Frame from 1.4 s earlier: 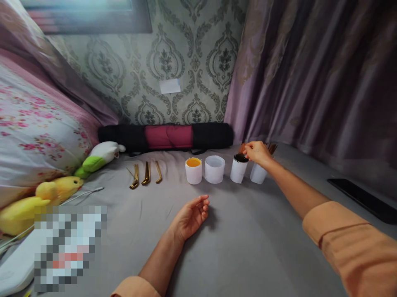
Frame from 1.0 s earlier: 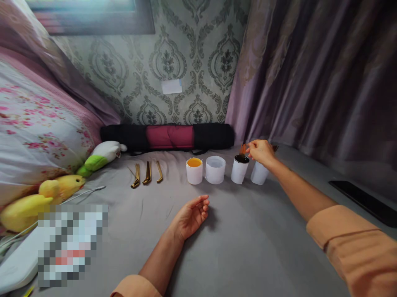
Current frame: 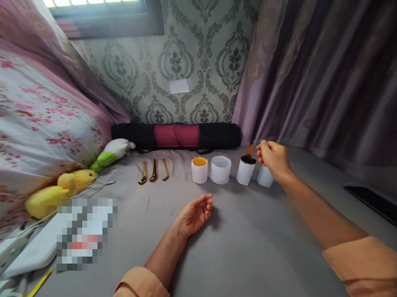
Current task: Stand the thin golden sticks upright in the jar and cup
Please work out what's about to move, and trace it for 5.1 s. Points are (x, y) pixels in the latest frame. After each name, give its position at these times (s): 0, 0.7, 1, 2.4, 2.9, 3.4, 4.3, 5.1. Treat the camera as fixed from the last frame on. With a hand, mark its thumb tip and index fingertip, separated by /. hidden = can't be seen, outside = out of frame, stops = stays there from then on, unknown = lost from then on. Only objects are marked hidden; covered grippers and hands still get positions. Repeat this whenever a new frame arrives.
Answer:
left hand: (207, 197)/(210, 196) (206, 196)/(209, 196) (205, 196)/(208, 195) (193, 188)/(193, 186) (185, 182)/(185, 182) (181, 177)/(179, 178) (166, 177)/(167, 175) (167, 176)/(168, 174)
right hand: (262, 142)/(255, 148) (228, 171)/(227, 179) (220, 182)/(218, 190) (222, 186)/(219, 196) stops

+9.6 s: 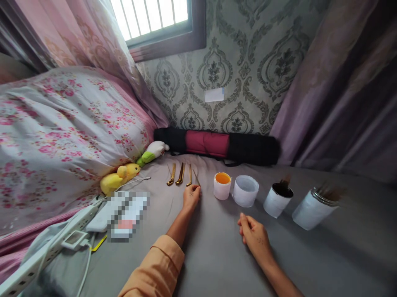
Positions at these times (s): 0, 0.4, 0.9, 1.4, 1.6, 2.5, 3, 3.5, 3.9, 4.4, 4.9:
thin golden stick: (197, 177) (199, 181) (200, 187) (203, 193) (203, 193) (213, 187) (225, 192) (243, 203) (247, 210) (249, 214) (249, 214)
left hand: (200, 187)/(201, 187) (205, 190)/(206, 191) (209, 199)/(209, 199) (215, 208)/(217, 205) (215, 207)/(217, 205) (216, 213)/(221, 207) (214, 214)/(221, 207) (217, 218)/(224, 210) (219, 220)/(223, 212) (219, 219)/(223, 213) (218, 216)/(223, 214)
right hand: (241, 215)/(238, 226) (241, 215)/(238, 226) (241, 215)/(238, 226) (240, 215)/(238, 226) (240, 215)/(237, 225) (240, 216)/(236, 222) (240, 216)/(235, 218) (235, 219)/(232, 214) (234, 220)/(232, 212) (237, 217)/(233, 212) (239, 216)/(235, 213)

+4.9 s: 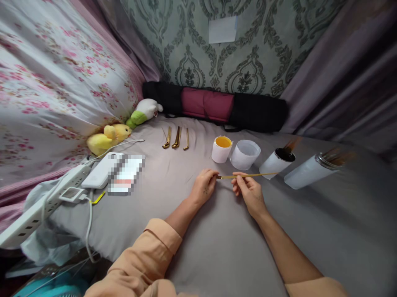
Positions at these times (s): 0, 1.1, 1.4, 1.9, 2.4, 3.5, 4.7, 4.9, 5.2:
thin golden stick: (247, 176) (251, 173) (250, 174) (248, 174) (247, 175) (246, 178) (290, 170) (304, 165) (330, 158)
left hand: (217, 177)/(221, 175) (224, 179)/(227, 183) (226, 181)/(229, 184) (226, 182)/(228, 184) (226, 182)/(227, 185) (226, 183)/(227, 185) (216, 176)/(220, 175) stops
right hand: (238, 177)/(234, 174) (243, 176)/(238, 176) (242, 177)/(237, 177) (246, 175)/(240, 175) (264, 172)/(253, 171) (277, 168)/(269, 168) (352, 160)/(336, 163) (382, 154)/(364, 158) outside

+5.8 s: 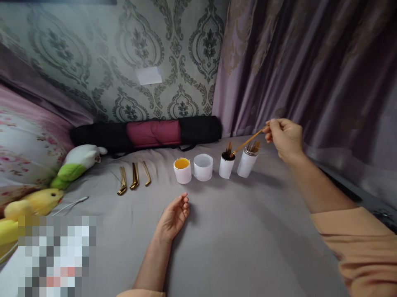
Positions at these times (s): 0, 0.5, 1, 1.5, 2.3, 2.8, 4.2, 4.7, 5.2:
thin golden stick: (249, 139) (242, 144) (234, 146) (232, 147) stops
right hand: (271, 120)/(266, 124) (256, 124)/(253, 128) (242, 132)/(238, 135) (238, 137)/(235, 140) (235, 144)/(232, 149) (235, 143)/(232, 150) (228, 160)/(226, 165) (210, 182)/(209, 187) (210, 182)/(209, 187)

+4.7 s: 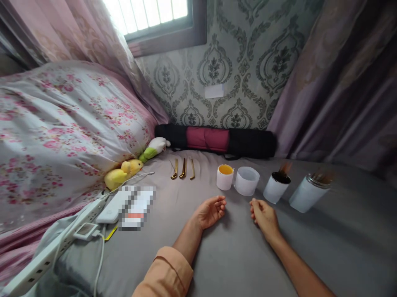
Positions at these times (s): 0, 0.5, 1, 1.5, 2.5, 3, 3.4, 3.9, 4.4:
left hand: (220, 197)/(224, 197) (221, 198)/(224, 198) (224, 200)/(226, 199) (225, 201)/(228, 201) (222, 198)/(226, 199) (224, 199)/(226, 200) (216, 188)/(216, 190) (195, 178)/(197, 179) (193, 175)/(194, 174)

